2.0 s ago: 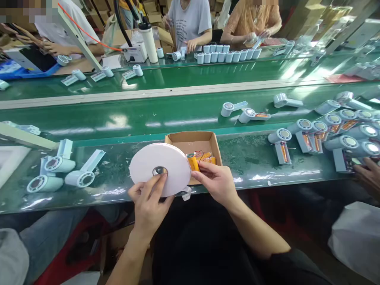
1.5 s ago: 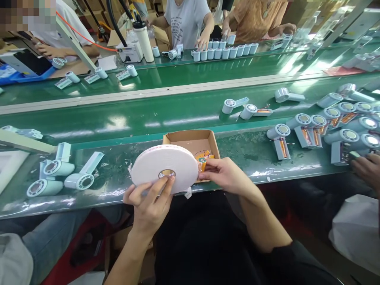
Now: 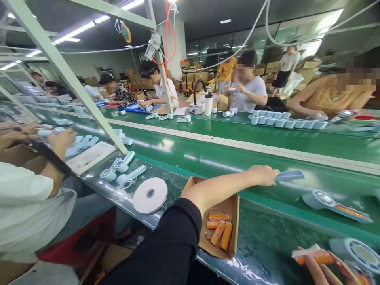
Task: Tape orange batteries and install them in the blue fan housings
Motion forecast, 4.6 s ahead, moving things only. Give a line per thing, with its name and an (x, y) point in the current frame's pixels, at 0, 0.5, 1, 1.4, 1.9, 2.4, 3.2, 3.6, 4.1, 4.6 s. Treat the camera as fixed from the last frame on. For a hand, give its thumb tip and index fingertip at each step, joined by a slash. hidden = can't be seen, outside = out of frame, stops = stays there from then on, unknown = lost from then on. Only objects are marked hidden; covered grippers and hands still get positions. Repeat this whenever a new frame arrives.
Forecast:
orange battery with wire: (313, 256) (256, 176) hidden hidden hidden hidden hidden hidden hidden hidden
light blue fan housing: (284, 176) (235, 175) (243, 180) (243, 178) (247, 176) (252, 172) (263, 184) hidden hidden hidden
shallow cardboard battery tray: (213, 215) (213, 215) (213, 215) (213, 215) (213, 215) (213, 215) (209, 219) (143, 278) (79, 284) outside
left hand: (272, 185)/(274, 180) (233, 174)/(233, 176) (244, 172)/(240, 169) (249, 176)/(246, 172) (252, 173)/(248, 172) (218, 177)/(223, 166) (187, 265)/(186, 267) outside outside outside
right hand: (306, 261)/(313, 253) (250, 176)/(253, 171) (243, 184)/(241, 176) (238, 182)/(240, 181) (243, 183)/(244, 181) (257, 176)/(255, 173) (212, 190)/(214, 192) (165, 212)/(172, 202) (106, 250)/(107, 246) (92, 276)/(96, 263)

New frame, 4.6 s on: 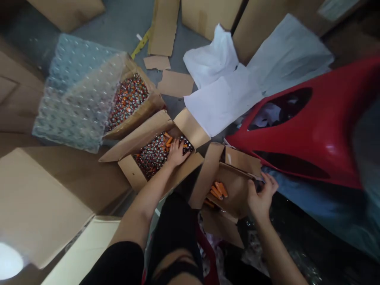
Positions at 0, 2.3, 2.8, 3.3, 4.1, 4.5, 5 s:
shallow cardboard battery tray: (230, 190) (232, 182) stops
left hand: (188, 152)/(183, 141) (186, 142)/(185, 139) (182, 145)/(183, 140) (181, 144)/(180, 137) (186, 145)/(187, 140) (184, 142)/(182, 138) (183, 143)/(179, 142)
right hand: (251, 180)/(259, 171) (183, 143)/(184, 145) (183, 146)/(182, 144) (182, 147)/(180, 143) (184, 148)/(184, 146) (181, 146)/(182, 143) (179, 148)/(180, 143)

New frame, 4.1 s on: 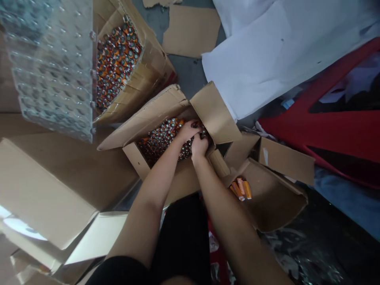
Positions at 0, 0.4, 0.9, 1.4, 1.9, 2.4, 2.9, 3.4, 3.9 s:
bunch of orange batteries: (199, 129) (196, 128) (192, 131) (239, 180) (250, 181) stops
left hand: (201, 130)/(202, 123) (198, 127)/(196, 120) (196, 129)/(191, 126) (243, 200)/(248, 173) (227, 156)/(228, 156) (207, 139)/(206, 134) unknown

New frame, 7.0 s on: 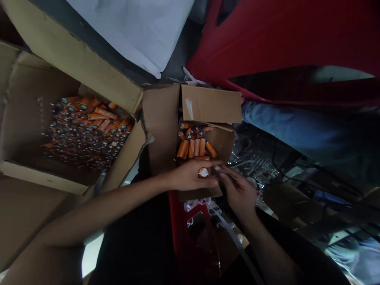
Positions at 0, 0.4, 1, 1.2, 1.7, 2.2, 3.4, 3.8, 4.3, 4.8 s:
bunch of orange batteries: (205, 172) (193, 154) hidden hidden hidden hidden hidden hidden hidden hidden
bunch of orange batteries: hidden hidden hidden hidden (102, 121) (101, 120) (97, 146) (191, 153) hidden hidden
left hand: (217, 181)/(222, 164) (178, 167)/(187, 160) (108, 153)/(92, 146) (115, 151)/(103, 140) (120, 149)/(104, 135) (121, 148)/(103, 134) (118, 141)/(117, 132) (124, 134)/(137, 127) (127, 129)/(129, 127) (125, 130)/(128, 126)

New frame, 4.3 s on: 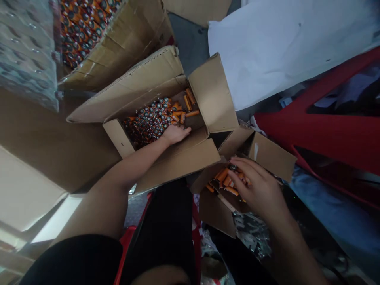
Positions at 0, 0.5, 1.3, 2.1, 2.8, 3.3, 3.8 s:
bunch of orange batteries: hidden hidden (165, 140) (165, 142) (160, 140) (147, 161) (266, 194)
bunch of orange batteries: (179, 114) (179, 114) (179, 114) (176, 121) (174, 129) (181, 138) hidden
left hand: (187, 133)/(187, 132) (185, 133)/(186, 131) (165, 129)/(162, 131) (162, 134)/(160, 135) (159, 128)/(155, 131) (149, 135)/(153, 138) (275, 189)/(269, 186)
right hand: (233, 170)/(223, 159) (178, 116)/(170, 104) (174, 124)/(171, 121) (176, 134)/(172, 129) (175, 135)/(174, 131) (168, 136)/(172, 134) unknown

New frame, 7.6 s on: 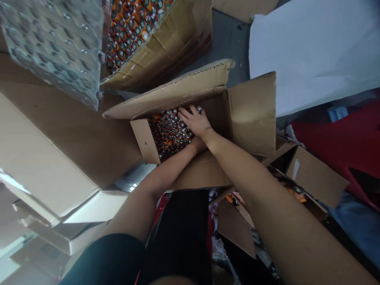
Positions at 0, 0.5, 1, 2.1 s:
right hand: (187, 121)/(174, 115) (189, 122)/(178, 121) (194, 120)/(184, 117) (196, 123)/(193, 113)

